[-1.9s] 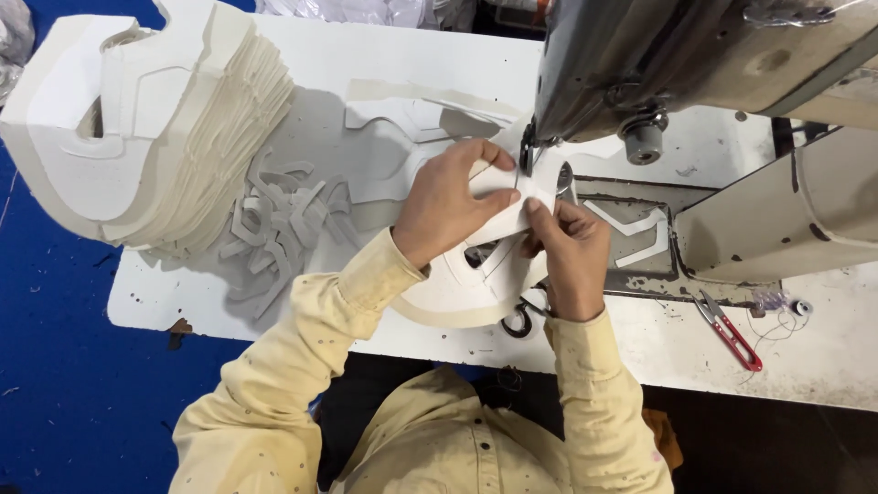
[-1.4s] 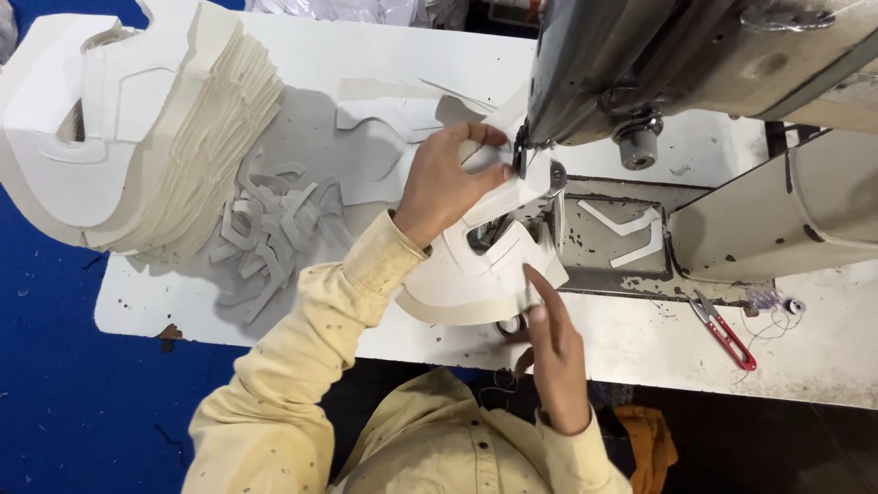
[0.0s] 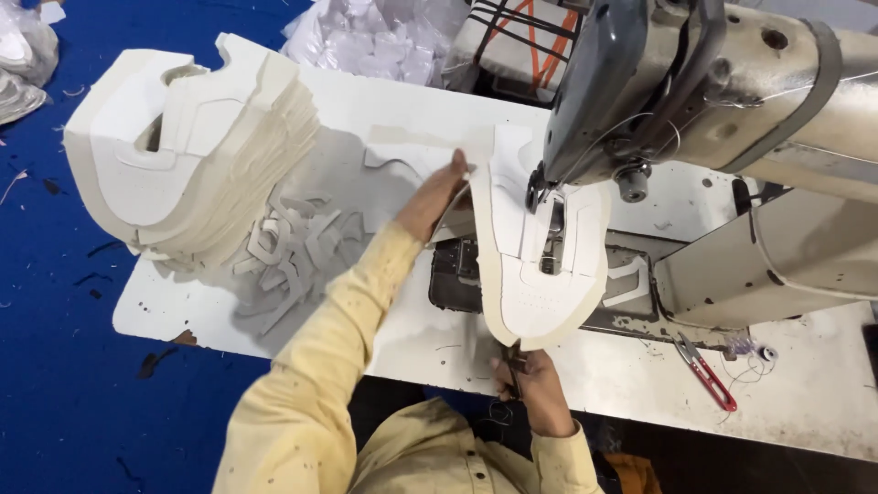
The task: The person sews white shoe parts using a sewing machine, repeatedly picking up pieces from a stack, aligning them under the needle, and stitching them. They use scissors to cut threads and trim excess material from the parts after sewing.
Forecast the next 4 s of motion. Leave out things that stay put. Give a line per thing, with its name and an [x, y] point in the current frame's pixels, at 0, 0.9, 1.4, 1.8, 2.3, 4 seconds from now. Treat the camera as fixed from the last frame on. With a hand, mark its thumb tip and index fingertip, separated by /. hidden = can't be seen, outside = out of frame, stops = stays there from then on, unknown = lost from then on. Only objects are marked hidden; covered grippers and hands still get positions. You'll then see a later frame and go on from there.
black scissors: [513, 360] [477, 288] [513, 301] stops
white shoe upper: [460, 192] [404, 123] [415, 78] hidden hidden hidden
white shoe upper: [543, 247] [543, 247] [556, 248] [558, 238] [559, 230] [501, 212]
left hand: [463, 159]/[476, 159] [425, 147]/[423, 132] [514, 203]/[502, 157] [536, 216]/[526, 181] [536, 199]/[525, 164] [522, 276]/[504, 229]
right hand: [494, 362]/[499, 349] [466, 319]/[485, 300] [609, 303]/[599, 274] [585, 286]/[607, 248] [591, 265]/[615, 225] unknown

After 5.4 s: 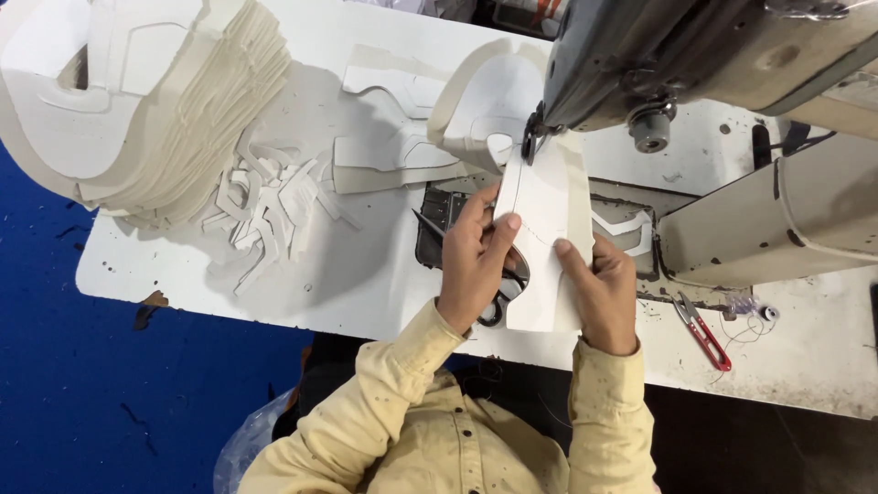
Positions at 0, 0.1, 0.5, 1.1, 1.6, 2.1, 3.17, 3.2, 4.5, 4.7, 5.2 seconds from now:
white shoe upper: [521, 172] [523, 167] [529, 154] [536, 151] [543, 148] [540, 146] [515, 155] stops
white shoe upper: [96, 71] [96, 71] [96, 71] [96, 71] [96, 71] [96, 71] [81, 47] [91, 47] [502, 292] [500, 295] [491, 283]
small white angled strip: hidden hidden hidden hidden hidden hidden hidden hidden hidden [224, 198] [225, 224]
left hand: [515, 216]/[510, 186] [517, 209]/[513, 179] [528, 174]/[526, 152] [520, 212]/[502, 168] [519, 201]/[505, 163] [517, 154]/[521, 130] [79, 54]/outside [78, 58]/outside [218, 214]/[230, 198] [219, 211]/[227, 206] [252, 219]/[233, 217]
right hand: [559, 245]/[557, 232] [560, 237]/[558, 222] [569, 210]/[561, 202] [539, 213]/[526, 218] [546, 197]/[584, 148] [551, 180]/[587, 147] [590, 220]/[610, 178] [579, 234]/[611, 193] [502, 348]/[523, 317] [503, 349]/[522, 321] [499, 335]/[516, 308]

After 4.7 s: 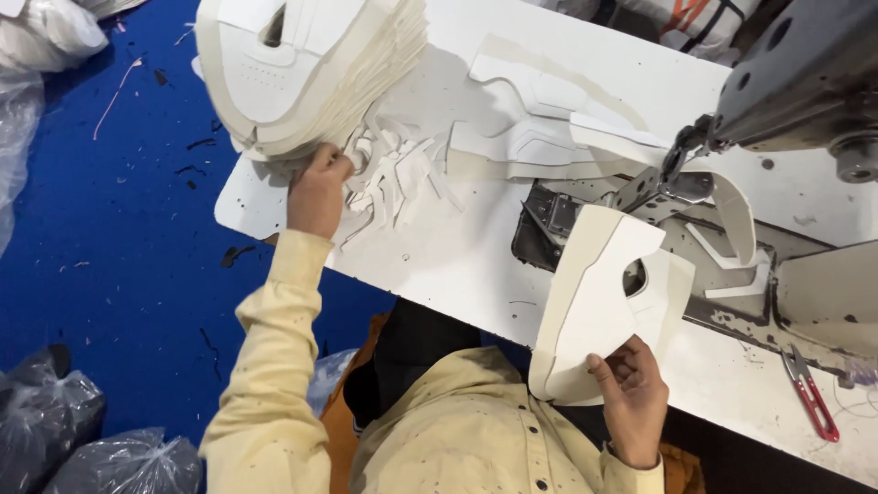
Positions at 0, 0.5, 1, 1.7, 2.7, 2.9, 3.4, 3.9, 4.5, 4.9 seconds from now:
white shoe upper: [610, 302] [606, 287] [617, 286] [612, 299] [595, 297] [590, 298] [587, 297] [598, 288] [618, 264] [618, 238]
small white angled strip: [351, 165] [364, 187] [573, 293] [589, 291] [574, 304] [569, 307] [561, 308] [572, 307] [608, 256] [624, 226]
left hand: [345, 176]/[351, 173] [386, 187]/[372, 182] [583, 317]/[593, 295] [596, 300]/[593, 290] [563, 292]/[559, 270] [567, 291]/[567, 271] [554, 289]/[556, 280] [570, 283]/[572, 269] [652, 235]/[653, 194] [656, 210]/[676, 178]
right hand: [593, 359]/[616, 334] [595, 343]/[615, 320] [608, 325]/[618, 293] [597, 332]/[608, 291] [568, 354]/[597, 303] [564, 355]/[598, 308] [560, 355]/[593, 310] [565, 352]/[604, 311] [625, 280]/[611, 274] [640, 243]/[619, 247]

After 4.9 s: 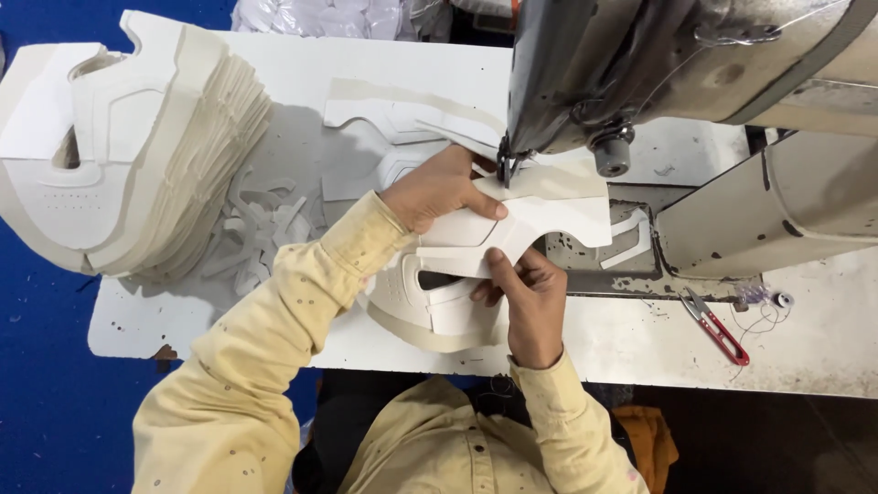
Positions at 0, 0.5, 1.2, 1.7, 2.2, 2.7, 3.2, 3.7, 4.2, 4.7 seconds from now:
black scissors: [491, 335] [491, 335] [491, 335] [491, 335] [481, 340] [467, 339] [471, 338] [402, 296] [428, 299] [460, 299]
white shoe upper: [460, 143] [460, 143] [460, 143] [460, 143] [460, 143] [402, 172] [340, 108] [314, 82] [379, 113] [329, 54]
white shoe upper: [480, 250] [480, 223] [478, 230] [486, 241] [523, 247] stops
small white angled strip: [480, 239] [468, 203] hidden hidden hidden hidden hidden hidden hidden hidden
left hand: [501, 217]/[515, 181] [497, 182]/[511, 151] [496, 205]/[480, 172] [498, 193]/[479, 163] [490, 211]/[466, 190] [451, 115]/[409, 118] [394, 180]/[356, 145] [376, 183]/[330, 167] [375, 172]/[354, 148] [394, 140]/[357, 84]
right hand: [495, 253]/[483, 258] [485, 221]/[477, 239] [518, 205]/[510, 227] [570, 314]/[556, 296] [512, 343]/[516, 324] [490, 332]/[488, 318] [466, 357]/[478, 339] [408, 312]/[435, 280] [429, 320]/[454, 297] [506, 322]/[515, 301]

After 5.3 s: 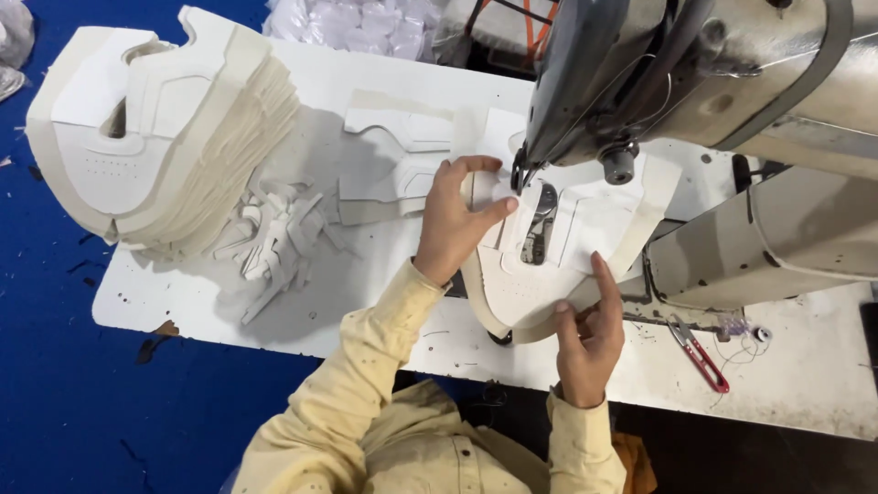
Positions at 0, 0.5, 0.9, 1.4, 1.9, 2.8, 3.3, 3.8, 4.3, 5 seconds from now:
white shoe upper: [542, 233] [542, 226] [542, 226] [544, 216] [544, 214] [491, 201] [503, 201] [510, 221] [505, 216] [504, 201]
left hand: [512, 205]/[492, 167] [508, 203]/[493, 169] [505, 205]/[494, 175] [514, 217]/[500, 182] [513, 196]/[500, 156] [458, 251]/[468, 238] [454, 203]/[447, 186] [524, 261]/[506, 236] [494, 255]/[489, 231] [499, 204]/[499, 188]
right hand: [562, 308]/[599, 262] [574, 297]/[606, 242] [580, 286]/[609, 229] [576, 277]/[598, 231] [592, 252]/[618, 210] [803, 292]/[860, 258] [782, 291]/[840, 265] [572, 262]/[580, 245] [540, 269]/[539, 252] [546, 227]/[541, 221]

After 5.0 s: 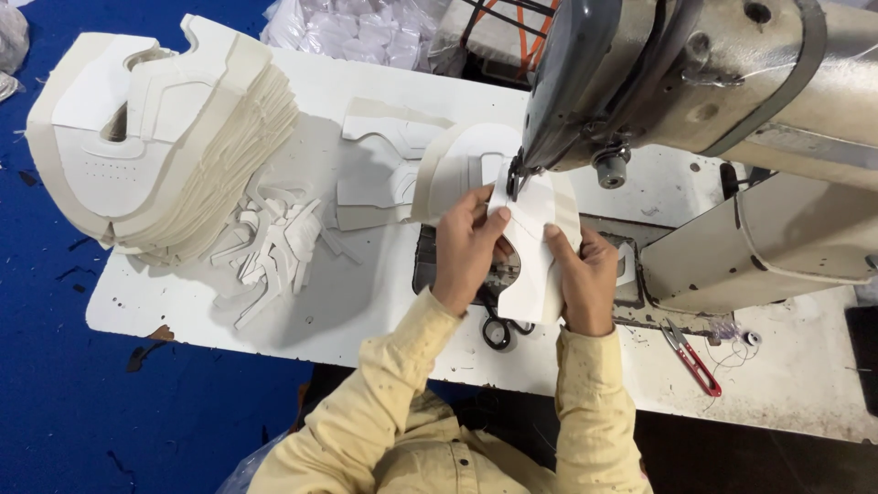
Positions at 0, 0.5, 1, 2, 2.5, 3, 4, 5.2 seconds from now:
white shoe upper: [510, 203] [513, 203] [506, 199] [526, 195] stops
white shoe upper: [133, 126] [133, 126] [133, 126] hidden hidden [303, 215] [491, 314] [492, 306]
small white angled strip: hidden hidden hidden hidden hidden hidden [312, 218] [458, 301]
left hand: [506, 206]/[506, 191] [512, 248]/[493, 205] [491, 213]/[487, 190] unknown
right hand: [551, 229]/[547, 224] [541, 232]/[566, 227] [522, 214]/[549, 178] [811, 290]/[844, 285] [804, 286]/[840, 267] [643, 355]/[612, 355] [485, 337]/[500, 311] [489, 338]/[500, 317]

